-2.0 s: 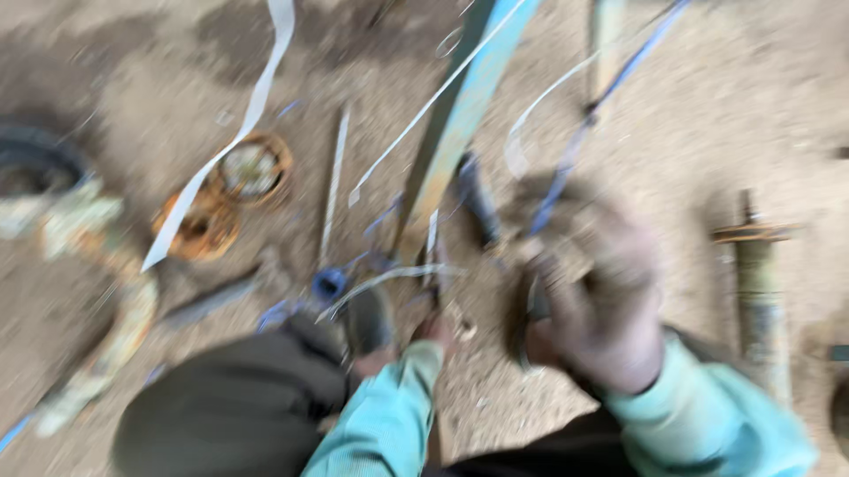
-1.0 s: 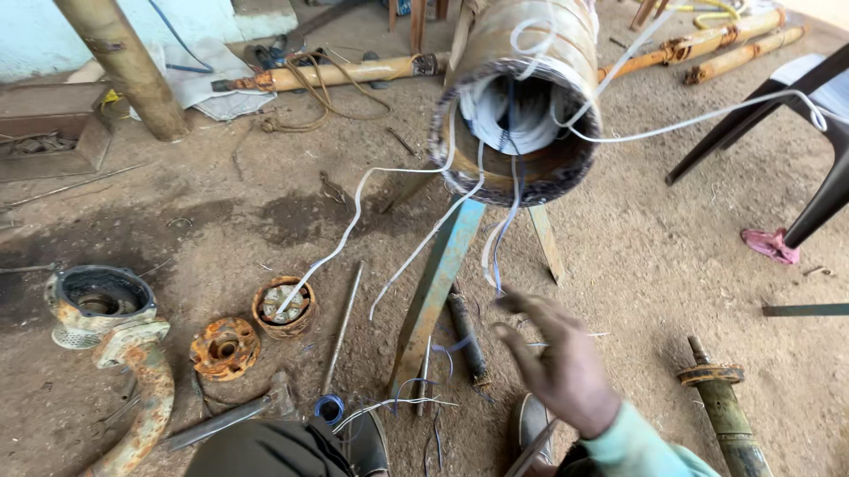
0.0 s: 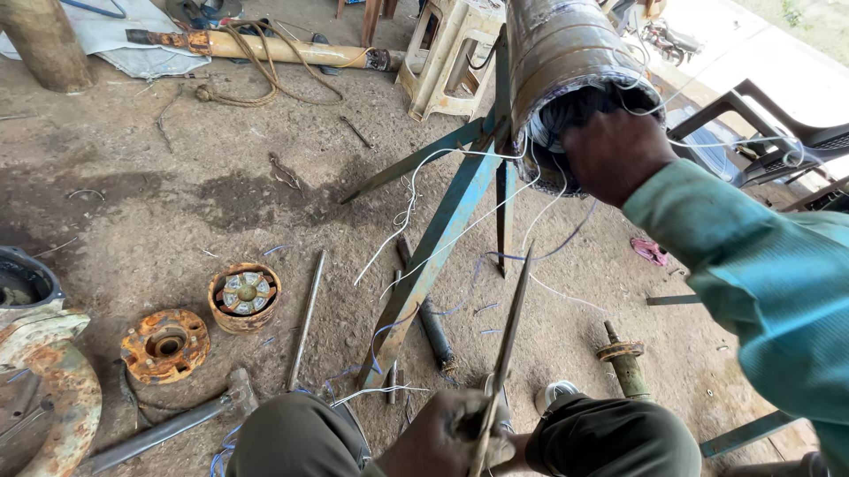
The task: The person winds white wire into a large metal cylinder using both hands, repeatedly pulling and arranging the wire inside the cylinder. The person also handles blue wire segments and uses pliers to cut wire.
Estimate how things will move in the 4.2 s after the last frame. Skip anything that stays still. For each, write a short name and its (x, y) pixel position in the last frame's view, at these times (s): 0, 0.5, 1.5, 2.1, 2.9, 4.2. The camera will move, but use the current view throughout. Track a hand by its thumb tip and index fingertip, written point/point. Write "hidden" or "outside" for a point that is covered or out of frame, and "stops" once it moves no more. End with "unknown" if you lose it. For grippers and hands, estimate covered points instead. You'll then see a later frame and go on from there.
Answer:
large metal cylinder with white windings: (573, 73) (573, 73) (573, 73) (573, 73) (571, 97) (614, 41)
large metal scissors: (496, 391) (558, 233) (488, 400) outside (552, 353) (552, 353)
blue plastic string: (573, 232) (621, 231) (589, 317) (523, 320) (604, 330) (582, 240)
left hand: (504, 447)/(506, 424) (552, 283)/(576, 288) (454, 459)/(446, 436) outside (587, 212)/(576, 114) (647, 100)/(647, 106)
right hand: (580, 143)/(595, 157) (637, 146)/(632, 139) (624, 303)/(612, 286) (557, 307)/(551, 307) (589, 283)/(564, 288) (619, 147)/(636, 132)

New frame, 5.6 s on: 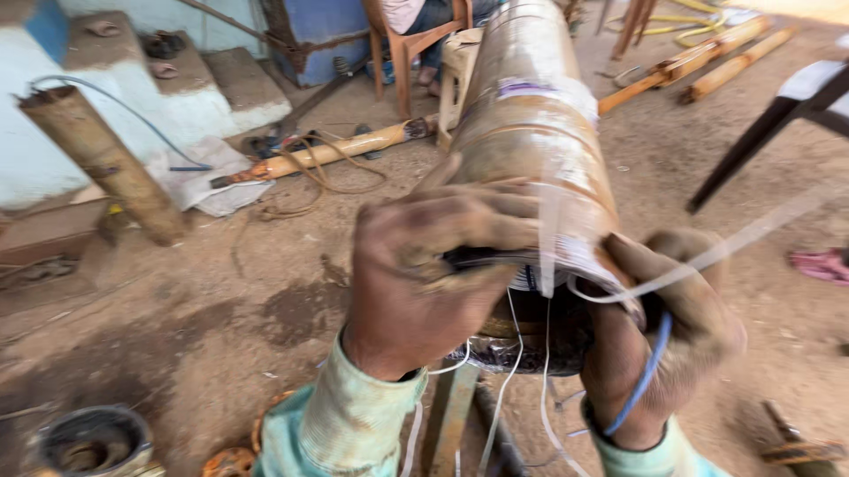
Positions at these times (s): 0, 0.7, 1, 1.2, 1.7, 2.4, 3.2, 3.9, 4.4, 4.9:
large metal cylinder with white windings: (531, 152) (532, 205) (532, 205) (532, 205) (530, 150) (509, 145) (524, 143) (503, 150) (517, 164) (517, 164)
blue plastic string: (646, 371) outside outside outside (595, 395) (622, 370) (635, 329) (658, 329) (770, 406) (680, 468)
left hand: (512, 259)/(516, 246) (404, 393)/(394, 374) (467, 438)/(474, 420) (575, 256)/(621, 203) (590, 240)/(608, 223) (598, 238)/(599, 249) (536, 227)/(538, 216) (501, 228)/(500, 232) (482, 336)/(413, 281) (517, 337)/(495, 307)
right hand: (594, 257)/(610, 241) (697, 379)/(705, 258) (619, 456)/(622, 381) (578, 468)/(575, 414) (558, 313)/(613, 274) (605, 284)/(634, 259) (583, 239)/(595, 220) (581, 222)/(594, 206) (655, 349)/(659, 306) (618, 436)/(581, 430)

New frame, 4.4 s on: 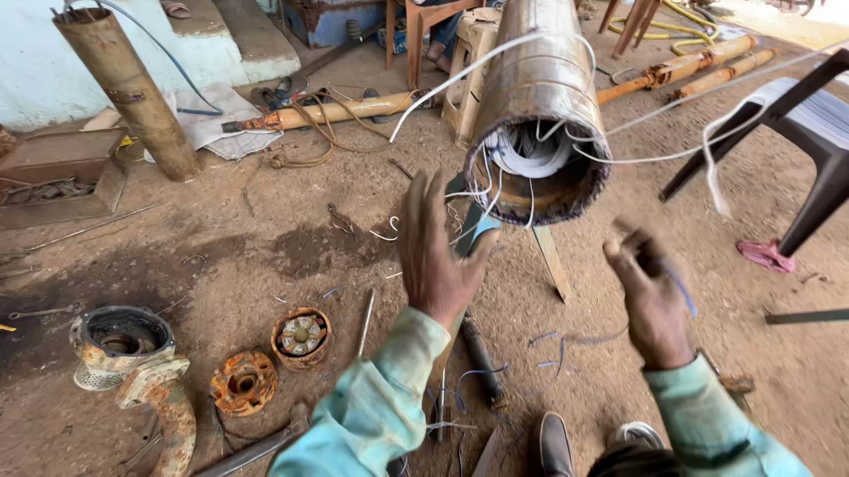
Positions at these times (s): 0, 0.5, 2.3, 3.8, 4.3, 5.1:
blue plastic string: (677, 282) (618, 357) (632, 378) hidden hidden (632, 364)
left hand: (492, 227)/(449, 181) (512, 243)/(496, 225) (538, 289)/(545, 277) outside outside (388, 438)/(386, 434)
right hand: (608, 246)/(614, 224) (577, 335)/(549, 336) (586, 348)/(557, 350) unknown

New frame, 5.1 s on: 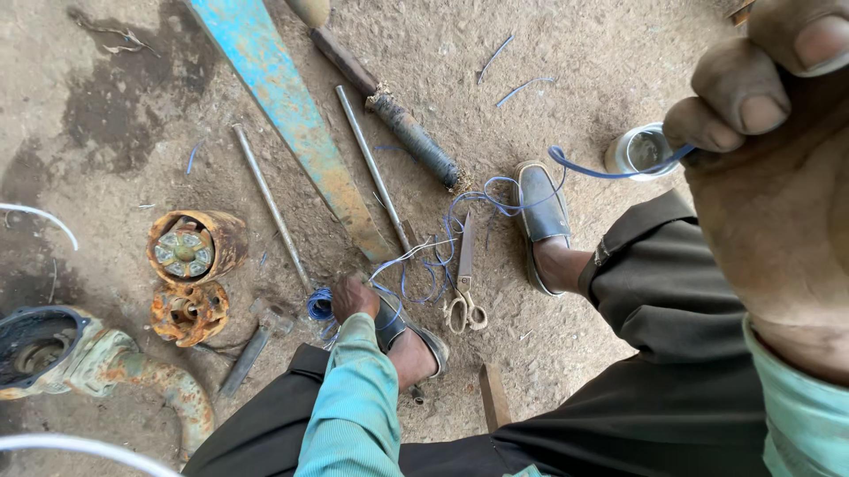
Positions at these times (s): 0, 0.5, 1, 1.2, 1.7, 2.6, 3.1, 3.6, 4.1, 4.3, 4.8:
blue plastic string: (624, 174) (612, 207) (551, 250) (768, 401) hidden hidden (737, 357) hidden (475, 367) (506, 273) (535, 352)
folded piece of white wire: (405, 256) (331, 237) outside outside outside hidden outside (67, 363) (21, 297) outside outside
left hand: (364, 285)/(362, 280) (297, 275)/(294, 275) (5, 475)/(4, 471) outside outside unknown
right hand: outside/(798, 101) outside/(822, 109) (823, 62)/(651, 117) (666, 339)/(601, 383) unknown

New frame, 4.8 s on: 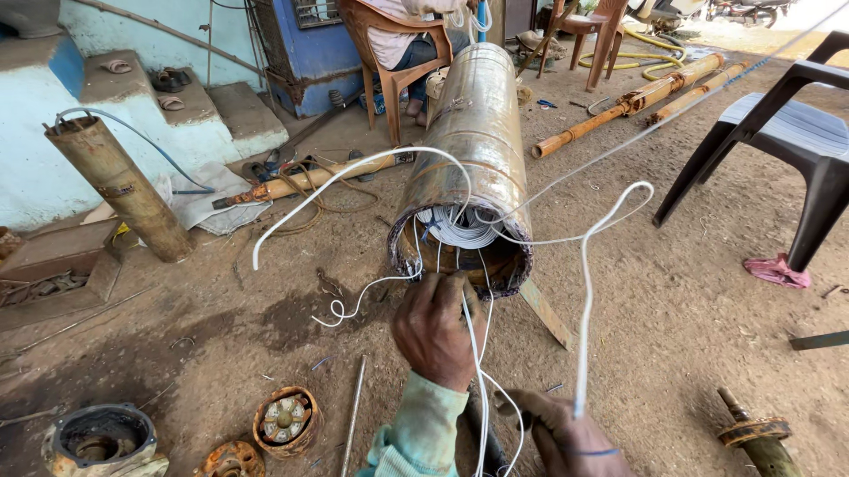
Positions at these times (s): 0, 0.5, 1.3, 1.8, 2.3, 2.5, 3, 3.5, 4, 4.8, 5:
blue plastic string: (590, 452) (527, 314) hidden hidden hidden hidden (499, 305) (504, 310) hidden hidden hidden
folded piece of white wire: (471, 331) (473, 348) (475, 361) (468, 361) (444, 371) (427, 380) (417, 405) (409, 417) (424, 390) (466, 364) (478, 362)
left hand: (463, 280)/(460, 278) (467, 293)/(463, 281) (465, 296)/(456, 289) (460, 296)/(449, 299) (442, 318)/(430, 326) (427, 324)/(421, 333) (423, 336)/(412, 338) (413, 331)/(399, 337) (422, 319)/(414, 317) (461, 288)/(454, 283) (459, 291)/(454, 284)
right hand: (530, 418)/(507, 393) (469, 290)/(441, 239) (479, 228)/(489, 210) (462, 228)/(470, 208) (465, 229)/(468, 205) (476, 226)/(480, 207) (475, 221)/(471, 208) (475, 224)/(477, 215) (474, 221)/(474, 197) (469, 221)/(471, 211) (470, 221)/(474, 212)

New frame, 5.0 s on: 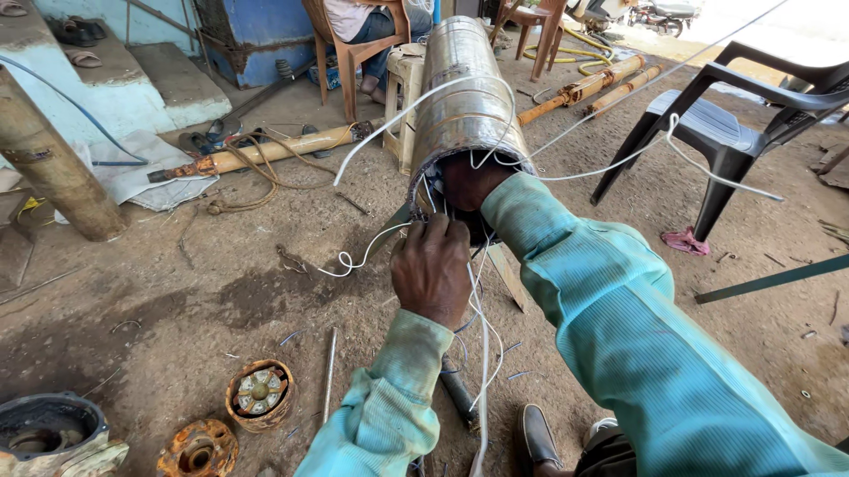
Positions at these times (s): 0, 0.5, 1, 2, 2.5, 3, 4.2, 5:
blue plastic string: hidden hidden hidden (571, 421) (551, 416) (562, 398) outside (483, 453)
folded piece of white wire: (479, 305) (463, 324) (450, 297) stops
left hand: (456, 244)/(452, 237) (455, 277)/(462, 252) (412, 344)/(427, 311) (527, 466)/(528, 465) outside (547, 445)/(550, 439) (500, 450)/(497, 454) (471, 465)/(473, 453)
right hand: (452, 186)/(454, 179) (447, 176)/(446, 160) (469, 264)/(457, 219) (557, 440)/(547, 432) (574, 364)/(577, 374) (567, 385)/(568, 383) outside (520, 471)/(496, 449)

